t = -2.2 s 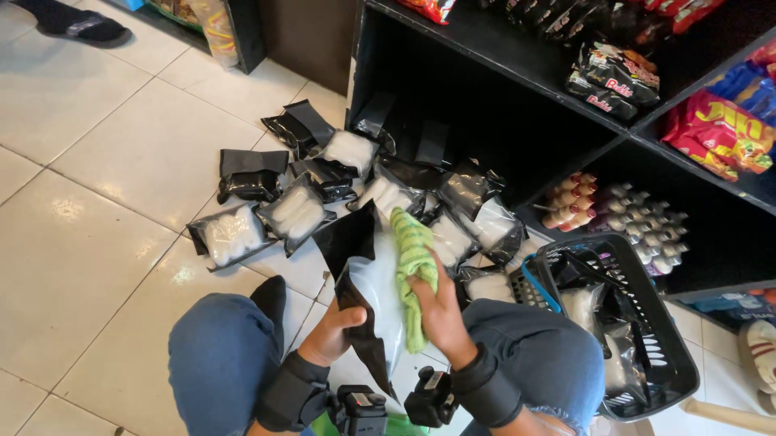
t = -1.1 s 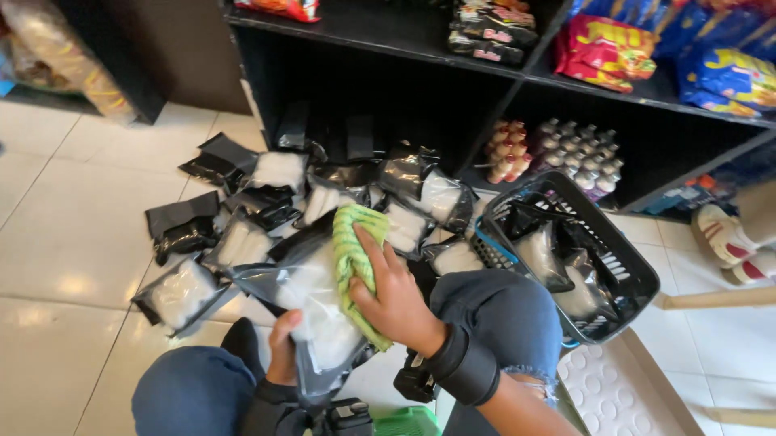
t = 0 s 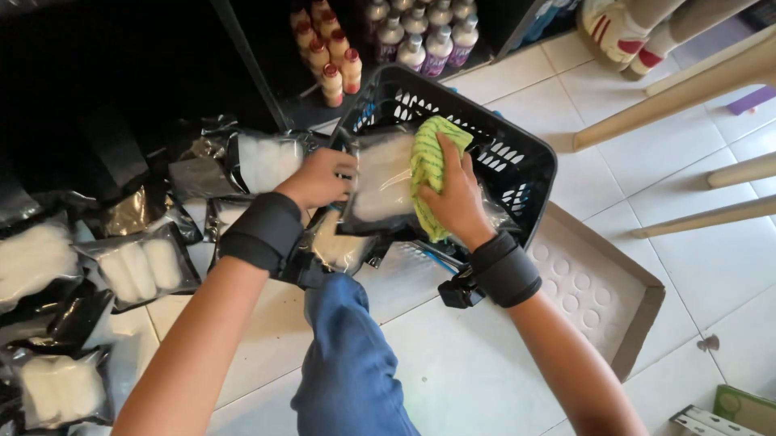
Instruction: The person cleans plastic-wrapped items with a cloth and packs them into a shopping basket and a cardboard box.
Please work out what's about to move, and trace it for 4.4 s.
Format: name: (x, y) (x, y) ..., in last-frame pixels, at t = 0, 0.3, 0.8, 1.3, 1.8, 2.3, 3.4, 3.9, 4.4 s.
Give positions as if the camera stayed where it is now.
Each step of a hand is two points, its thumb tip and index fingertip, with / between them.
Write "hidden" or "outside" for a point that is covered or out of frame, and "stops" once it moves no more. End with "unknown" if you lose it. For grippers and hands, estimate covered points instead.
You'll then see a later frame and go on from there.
green striped cloth: (433, 167) (403, 190) (246, 186) (273, 209) (261, 251) (109, 356) outside outside outside
black and clear pouch of white rolls: (382, 182) (400, 168) (410, 170) stops
black and clear pouch of white rolls: (230, 218) (230, 218) (230, 218) (263, 230) (241, 257) (112, 395) (151, 413) outside outside
left hand: (352, 180)/(355, 165) (380, 218)/(385, 203) (232, 262)/(235, 260) (257, 253)/(229, 247) (244, 278)/(238, 271) (137, 401)/(123, 350) outside/(108, 408) outside outside
right hand: (424, 189)/(440, 131) (414, 226)/(402, 185) (269, 207)/(232, 176) (280, 226)/(272, 203) (249, 245)/(261, 223) (140, 397)/(93, 350) outside outside outside

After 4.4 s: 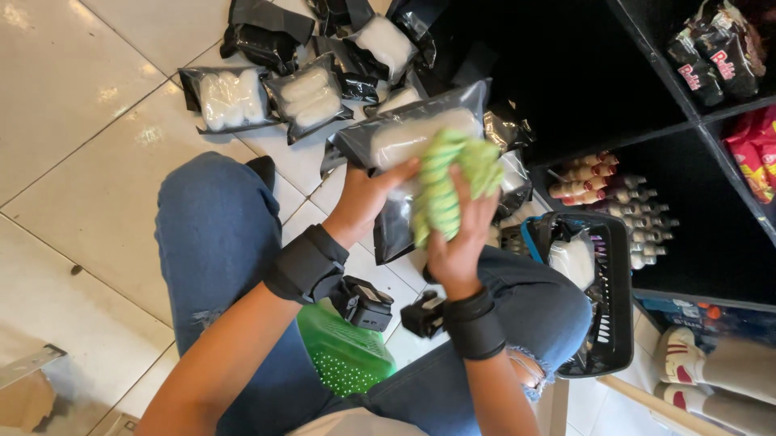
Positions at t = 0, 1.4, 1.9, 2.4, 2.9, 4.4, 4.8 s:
green striped cloth: (451, 179) (442, 223) (436, 230) (456, 232) (491, 212) (475, 155) (511, 178)
black and clear pouch of white rolls: (410, 157) (444, 177) (433, 184) (448, 188) (456, 184) (421, 191) (440, 194)
left hand: (409, 164)/(410, 145) (409, 171)/(438, 171) (396, 169)/(427, 178) (402, 173)/(427, 166) (435, 190)/(431, 158) (426, 222)/(423, 165) (416, 226)/(427, 159)
right hand: (437, 223)/(448, 171) (452, 211)/(458, 189) (452, 212)/(446, 198) (466, 200)/(461, 186) (493, 194)/(509, 168) (463, 197)/(482, 149) (514, 182)/(498, 170)

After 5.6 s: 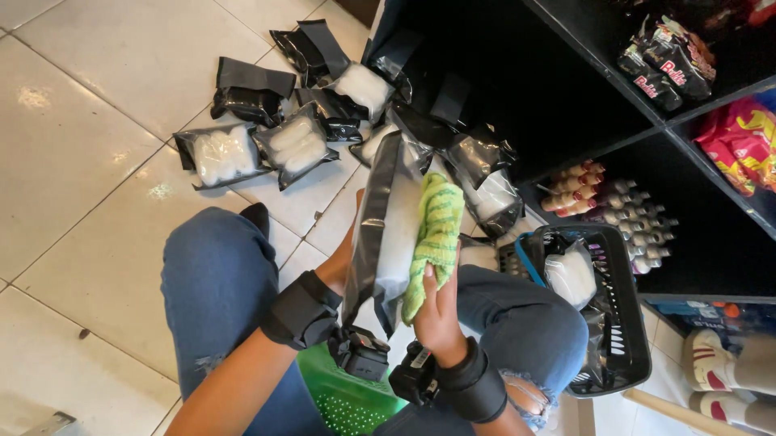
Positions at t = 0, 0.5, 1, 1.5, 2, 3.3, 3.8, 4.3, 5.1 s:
green striped cloth: (435, 236) (433, 228) (457, 227) outside (613, 345) (478, 283) (511, 188) (416, 167) (459, 166)
black and clear pouch of white rolls: (388, 230) (386, 236) (417, 254) (727, 315) (575, 355) (592, 373) stops
black and clear pouch of white rolls: (478, 257) (478, 257) (478, 257) (478, 257) (478, 257) (459, 276) (475, 191) (431, 119) (423, 224)
left hand: (395, 230)/(398, 199) (383, 206)/(400, 187) (408, 236)/(410, 199) (763, 257)/(758, 224) (594, 328)/(588, 316) (439, 270)/(435, 268) (446, 188)/(456, 187) (391, 177)/(408, 154) (408, 252)/(414, 238)
right hand: (430, 264)/(442, 230) (426, 267)/(430, 240) (462, 238)/(434, 228) outside/(744, 284) (602, 367)/(629, 347) (463, 291)/(482, 283) (495, 214)/(514, 186) (404, 236)/(423, 174) (450, 201)/(457, 174)

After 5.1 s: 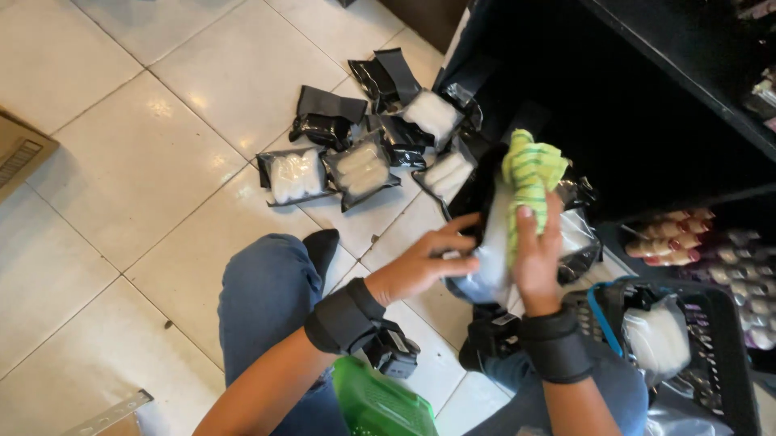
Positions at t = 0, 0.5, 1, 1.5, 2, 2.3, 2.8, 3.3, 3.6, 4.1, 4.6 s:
green striped cloth: (530, 179) (547, 196) (546, 233) (468, 272) (467, 230) (485, 220) (457, 229) (505, 242) (644, 346) (643, 384) (524, 258)
black and clear pouch of white rolls: (487, 236) (489, 220) (468, 208) (446, 205) (458, 186) (466, 215) (452, 187) (515, 221) (667, 307) (680, 329) (669, 345)
left hand: (470, 262)/(477, 249) (452, 230)/(473, 219) (409, 172)/(428, 180) (427, 195)/(445, 191) (433, 217)/(443, 196) (443, 230)/(448, 202) (420, 208)/(444, 204) (499, 259)/(488, 204) (642, 355)/(671, 297) (653, 369)/(670, 360) (515, 255)/(514, 246)
right hand: (518, 214)/(527, 188) (532, 217)/(543, 189) (528, 233)/(533, 208) (470, 288)/(478, 263) (459, 276)/(471, 225) (461, 256)/(479, 208) (434, 273)/(458, 219) (512, 247)/(512, 233) (652, 336)/(632, 300) (662, 394)/(655, 364) (533, 262)/(524, 255)

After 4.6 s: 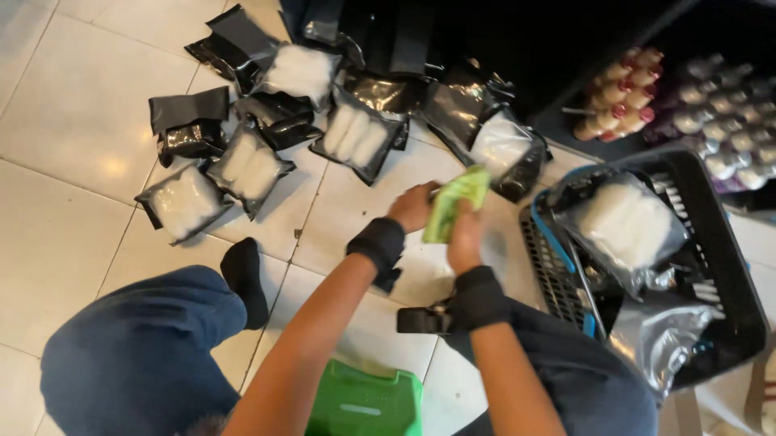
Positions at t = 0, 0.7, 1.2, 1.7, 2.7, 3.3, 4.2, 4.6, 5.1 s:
green striped cloth: (456, 201) (404, 176) (392, 153) (426, 180) (395, 183) (396, 201) (385, 234) (318, 258) (325, 243)
black and clear pouch of white rolls: (355, 136) (375, 150) (350, 156) (307, 152) (339, 234) (345, 231) (302, 176) (298, 166) (293, 185)
left hand: (445, 202)/(445, 191) (364, 165)/(345, 153) (363, 175)/(366, 171) (306, 188)/(307, 152) (368, 271)/(368, 224) (378, 272)/(370, 233) (283, 222)/(312, 170) (247, 218)/(306, 210) (277, 250)/(325, 218)
right hand: (466, 203)/(456, 197) (407, 173)/(418, 167) (395, 176)/(406, 151) (428, 203)/(424, 164) (382, 217)/(396, 159) (403, 222)/(402, 189) (366, 273)/(382, 206) (337, 301)/(300, 239) (302, 307)/(325, 219)

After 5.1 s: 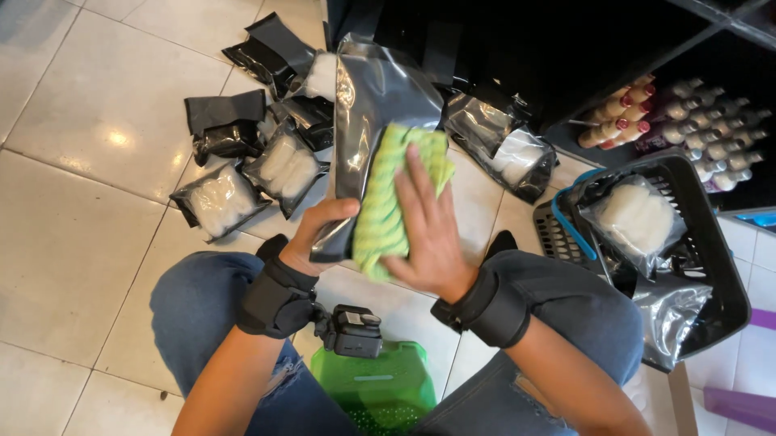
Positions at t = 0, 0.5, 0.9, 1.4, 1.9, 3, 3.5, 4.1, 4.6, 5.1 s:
green striped cloth: (398, 194) (468, 147) (389, 191) (372, 206) (494, 170) (694, 315) outside (459, 214) (320, 192) (314, 187)
black and clear pouch of white rolls: (376, 145) (387, 178) (339, 174) (299, 168) (411, 190) (632, 282) (632, 282) (632, 282) hidden hidden
black and clear pouch of white rolls: (286, 168) (286, 168) (286, 168) (286, 168) (286, 168) (286, 168) (286, 168) (286, 168) (286, 168) (283, 189)
left hand: (351, 204)/(381, 185) (347, 210)/(373, 175) (313, 183)/(339, 176) (318, 191)/(350, 177) (470, 198)/(453, 148) (582, 214)/(584, 203) (672, 348)/(679, 340) (329, 204)/(323, 198) (279, 211)/(260, 220) (288, 201)/(284, 222)
right hand: (374, 249)/(401, 172) (477, 152)/(456, 145) (403, 243)/(373, 187) (383, 243)/(388, 180) (493, 182)/(514, 144) (690, 341)/(704, 318) outside (489, 261)/(461, 194) (323, 191)/(322, 173) (313, 187)/(315, 170)

